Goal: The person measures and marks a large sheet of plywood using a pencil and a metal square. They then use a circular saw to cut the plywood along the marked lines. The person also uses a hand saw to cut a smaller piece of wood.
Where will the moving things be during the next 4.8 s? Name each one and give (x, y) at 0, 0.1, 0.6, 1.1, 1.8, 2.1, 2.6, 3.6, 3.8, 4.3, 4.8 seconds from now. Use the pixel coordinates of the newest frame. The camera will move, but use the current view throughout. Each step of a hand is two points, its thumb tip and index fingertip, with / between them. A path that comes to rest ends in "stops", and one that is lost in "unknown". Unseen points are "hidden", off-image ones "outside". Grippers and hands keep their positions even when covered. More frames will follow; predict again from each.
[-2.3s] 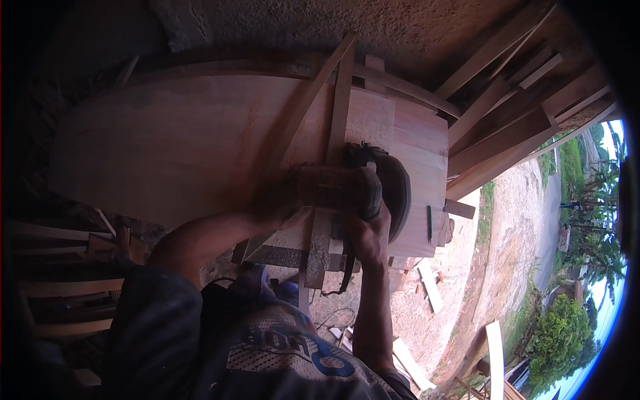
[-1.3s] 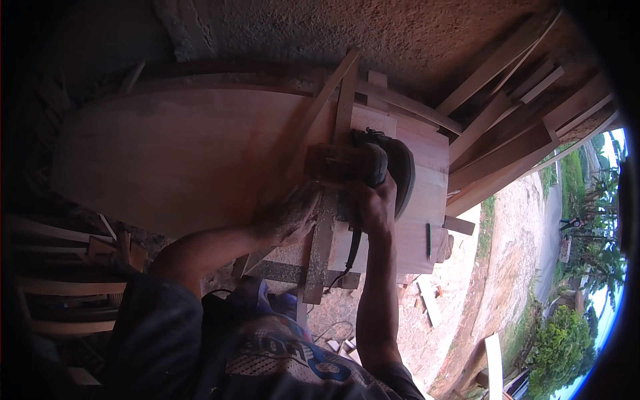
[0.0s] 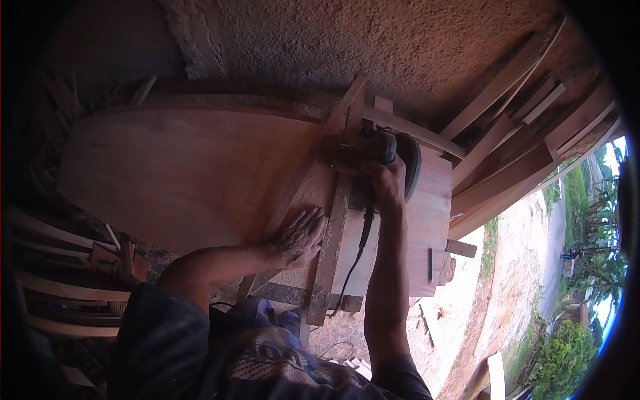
circular saw: (378, 160) (380, 157) (380, 139) (383, 125) (448, 345) (432, 363) (423, 330) (367, 307) (369, 305) (363, 307) (363, 307)
triangular wooden square guide: (335, 212) (336, 211) (337, 205) (337, 205) (326, 221) (302, 219) (271, 189) hidden hidden (281, 202) (313, 210)
narrow plywood offcut strip: hidden hidden hidden hidden (379, 231) (379, 231) (379, 231) (379, 231) (379, 231) (379, 231) (396, 241)
left hand: (319, 247)/(323, 217) (319, 247)/(322, 217) (319, 248)/(322, 218) (320, 247)/(323, 218) (311, 237)/(317, 208) (302, 229)/(311, 202) (302, 236)/(300, 196) (322, 228)/(315, 192) (320, 233)/(314, 196) (285, 234)/(294, 204) (305, 233)/(310, 205)
right hand: (365, 164)/(369, 149) (366, 161)/(369, 148) (367, 145)/(370, 134) (377, 126)/(380, 119) (427, 366)/(440, 358) (418, 372)/(429, 366) (391, 323)/(407, 312) (342, 305)/(344, 302) (340, 307)/(341, 305) (360, 309)/(366, 303) (382, 268)/(390, 262)

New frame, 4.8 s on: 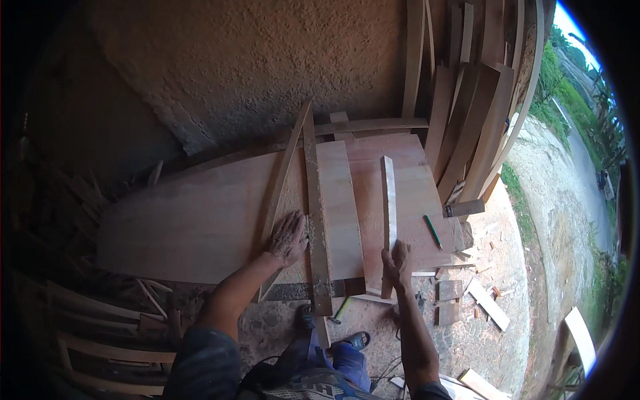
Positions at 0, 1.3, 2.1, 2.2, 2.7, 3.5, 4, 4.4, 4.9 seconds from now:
triangular wooden square guide: (310, 220) (345, 226) (412, 202) stops
left hand: (307, 240)/(304, 214) (362, 235)/(359, 210) (290, 312)/(284, 293) (284, 315)/(278, 296) (248, 310)/(247, 301) (187, 297)/(188, 293) (237, 275)/(239, 256) (256, 270)/(255, 252) (407, 191)/(396, 173)
right hand: (389, 253)/(397, 245) (406, 296)/(404, 295) (439, 275)/(447, 266) (439, 271)/(444, 264) (428, 292)/(437, 286) (263, 265)/(276, 242) (251, 264)/(263, 244) (249, 295)/(251, 277) (442, 323)/(444, 312)

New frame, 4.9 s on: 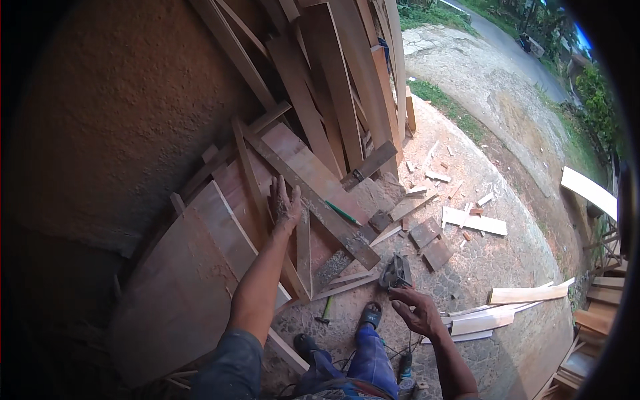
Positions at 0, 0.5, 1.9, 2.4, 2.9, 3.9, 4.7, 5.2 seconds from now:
large plywood panel: (180, 300) (180, 300) (180, 300) (180, 300) (180, 300) (180, 300) (203, 296) (157, 280)
hand saw: hidden (376, 145) (369, 168) (367, 120) (323, 188) (204, 298) (216, 289) (187, 263)
right hand: (395, 305)/(392, 291) (383, 146)/(381, 145) (371, 146)/(373, 147) (375, 88)/(377, 90) (452, 255)/(454, 248) (239, 342)/(234, 331) (230, 350)/(229, 345) (201, 320)/(205, 316)

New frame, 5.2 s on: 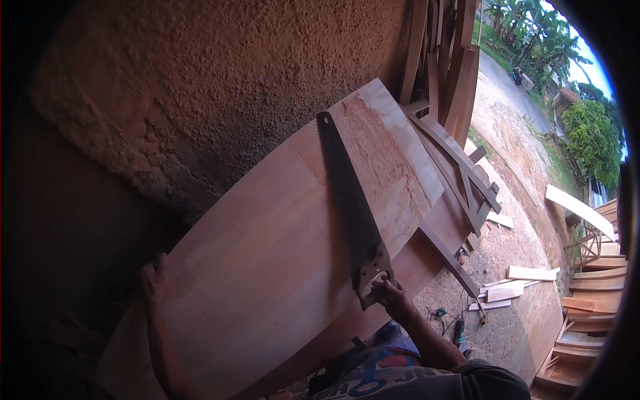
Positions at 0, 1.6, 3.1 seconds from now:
large plywood panel: (275, 255) (308, 330) (326, 343)
hand saw: (358, 220) (512, 346) (528, 380)
left hand: (164, 254)/(159, 263) (382, 294)/(373, 275) (413, 306)/(415, 285)
right hand: (387, 283)/(383, 280) (518, 376)/(535, 352) (521, 390)/(540, 371)

